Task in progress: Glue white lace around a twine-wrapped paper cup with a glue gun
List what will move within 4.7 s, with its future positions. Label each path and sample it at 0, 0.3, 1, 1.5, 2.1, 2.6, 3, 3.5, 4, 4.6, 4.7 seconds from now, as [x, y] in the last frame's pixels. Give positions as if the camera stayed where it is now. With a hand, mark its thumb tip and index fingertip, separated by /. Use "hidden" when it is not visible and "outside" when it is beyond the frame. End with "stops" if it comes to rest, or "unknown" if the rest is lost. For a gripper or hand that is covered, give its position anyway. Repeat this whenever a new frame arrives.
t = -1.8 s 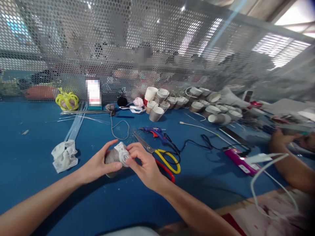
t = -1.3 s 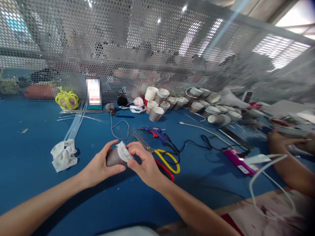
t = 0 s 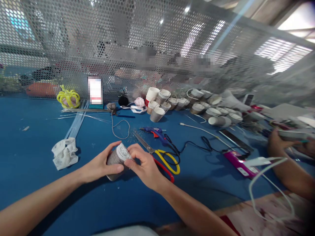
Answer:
twine-wrapped paper cup with white lace: [118, 159] [119, 159] [119, 155] [118, 160] [118, 161] [117, 159] [116, 153] [116, 153] [116, 153] [114, 148] [114, 148]
blue glue gun: [158, 134] [158, 134] [158, 134] [157, 134] [157, 130] [150, 140] [144, 148] stops
left hand: [125, 167]/[122, 144] [125, 171]/[120, 140] [124, 171]/[122, 144] [119, 172]/[122, 145] [119, 172]/[123, 149] [119, 172]/[122, 149] [117, 159]/[120, 145] [118, 160]/[120, 147] [118, 159]/[119, 145] [118, 156]/[116, 142] [118, 155]/[116, 142]
right hand: [124, 160]/[131, 165] [126, 156]/[132, 164] [152, 132]/[150, 140] [159, 137]/[160, 134] [158, 129]/[159, 126] [143, 148]/[142, 147] [141, 151]/[139, 153] [140, 151]/[138, 153] unknown

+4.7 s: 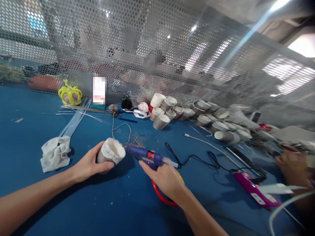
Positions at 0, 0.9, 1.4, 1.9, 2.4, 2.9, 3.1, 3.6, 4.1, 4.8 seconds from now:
blue glue gun: [148, 156] [153, 146] [148, 148] [149, 148] [146, 152] [148, 152] [153, 150] [153, 147] [149, 151] [150, 148]
left hand: [115, 162]/[114, 146] [110, 165]/[116, 143] [109, 170]/[117, 142] [109, 169]/[116, 142] [114, 167]/[116, 148] [114, 172]/[116, 150] [114, 170]/[116, 150] [112, 167]/[114, 144] [114, 168]/[114, 145] [110, 170]/[115, 146]
right hand: [141, 159]/[140, 161] [145, 152]/[144, 163] [141, 155]/[142, 167] [141, 155]/[142, 167] [138, 159]/[140, 170] [141, 158]/[143, 168] [144, 157]/[144, 168] [145, 154]/[145, 166] [141, 159]/[143, 170] [143, 155]/[144, 168]

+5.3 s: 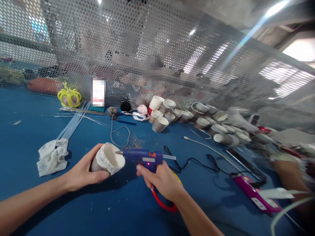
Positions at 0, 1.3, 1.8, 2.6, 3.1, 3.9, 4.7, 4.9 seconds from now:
twine-wrapped paper cup with white lace: [108, 161] [108, 159] [109, 160] [107, 155] [108, 158] [106, 154] [105, 151] [105, 151]
left hand: [111, 172]/[113, 151] [112, 171]/[110, 147] [111, 174]/[112, 150] [113, 167]/[110, 147] [113, 170]/[111, 148] [112, 165]/[108, 144] [110, 161]/[105, 141] [111, 161]/[105, 140]

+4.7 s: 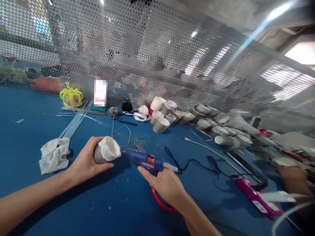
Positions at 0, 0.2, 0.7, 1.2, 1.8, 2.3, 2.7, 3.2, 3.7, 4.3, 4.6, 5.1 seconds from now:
twine-wrapped paper cup with white lace: [107, 151] [107, 150] [110, 155] [109, 155] [111, 155] [113, 161] [112, 161] [111, 158] [108, 153] [108, 153] [109, 153] [111, 157]
blue glue gun: [146, 161] [149, 159] [151, 150] [151, 153] [150, 156] [151, 157] [150, 158] [154, 155] [152, 151] [148, 153] [147, 158] [146, 157]
left hand: [112, 161]/[107, 140] [113, 161]/[106, 140] [113, 168]/[112, 144] [113, 166]/[111, 144] [114, 167]/[111, 145] [115, 176]/[116, 150] [113, 174]/[116, 150] [113, 174]/[115, 147] [111, 171]/[111, 141] [113, 171]/[111, 140] [115, 169]/[112, 144] [115, 172]/[113, 146]
right hand: [140, 166]/[142, 171] [141, 164]/[144, 174] [144, 155]/[142, 168] [142, 159]/[141, 170] [142, 162]/[143, 172] [143, 164]/[146, 174] [144, 166]/[148, 176] [146, 163]/[147, 174] [148, 155]/[145, 170] [141, 157]/[139, 172] [138, 163]/[140, 174] [139, 163]/[142, 172]

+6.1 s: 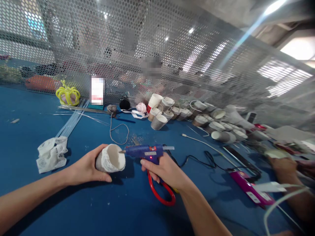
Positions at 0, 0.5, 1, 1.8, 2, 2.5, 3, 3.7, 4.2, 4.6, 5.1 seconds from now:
twine-wrapped paper cup with white lace: [111, 159] [107, 147] [108, 150] [109, 153] [108, 152] [106, 149] [106, 149] [108, 150] [107, 148] [105, 146] [104, 144]
blue glue gun: [146, 153] [146, 147] [143, 151] [144, 152] [142, 151] [143, 152] [141, 153] [141, 153] [140, 155] stops
left hand: [113, 179]/[116, 150] [109, 158]/[107, 136] [111, 162]/[108, 138] [112, 165]/[110, 142] [112, 164]/[109, 142] [107, 158]/[106, 137] [108, 159]/[105, 139] [109, 161]/[106, 141] [108, 159]/[105, 139] [107, 156]/[102, 137] [107, 154]/[101, 134]
right hand: [141, 160]/[144, 171] [143, 149]/[138, 164] [135, 153]/[133, 167] [136, 159]/[137, 170] [135, 159]/[137, 169] [137, 159]/[140, 168] [134, 159]/[140, 170] [133, 159]/[142, 171] [133, 159]/[141, 173] [133, 161]/[137, 169] [133, 161]/[137, 172]

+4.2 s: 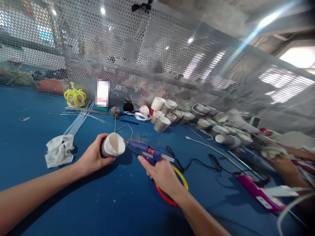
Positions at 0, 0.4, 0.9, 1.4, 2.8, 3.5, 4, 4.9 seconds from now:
twine-wrapped paper cup with white lace: [113, 146] [111, 144] [110, 142] [114, 148] [117, 151] [115, 149] [114, 151] [113, 148]
blue glue gun: [146, 152] [146, 153] [146, 153] [152, 144] [153, 148] [158, 143] [150, 146] [149, 149]
left hand: [114, 156]/[111, 137] [113, 153]/[108, 135] [113, 151]/[107, 132] [117, 161]/[113, 138] [117, 163]/[116, 140] [117, 163]/[117, 140] [119, 165]/[117, 141] [118, 159]/[114, 140]
right hand: [139, 156]/[147, 170] [139, 158]/[143, 167] [139, 158]/[143, 169] [149, 149]/[145, 157] [145, 154]/[146, 165] [153, 149]/[149, 159] [147, 148]/[143, 155] [140, 152]/[141, 166]

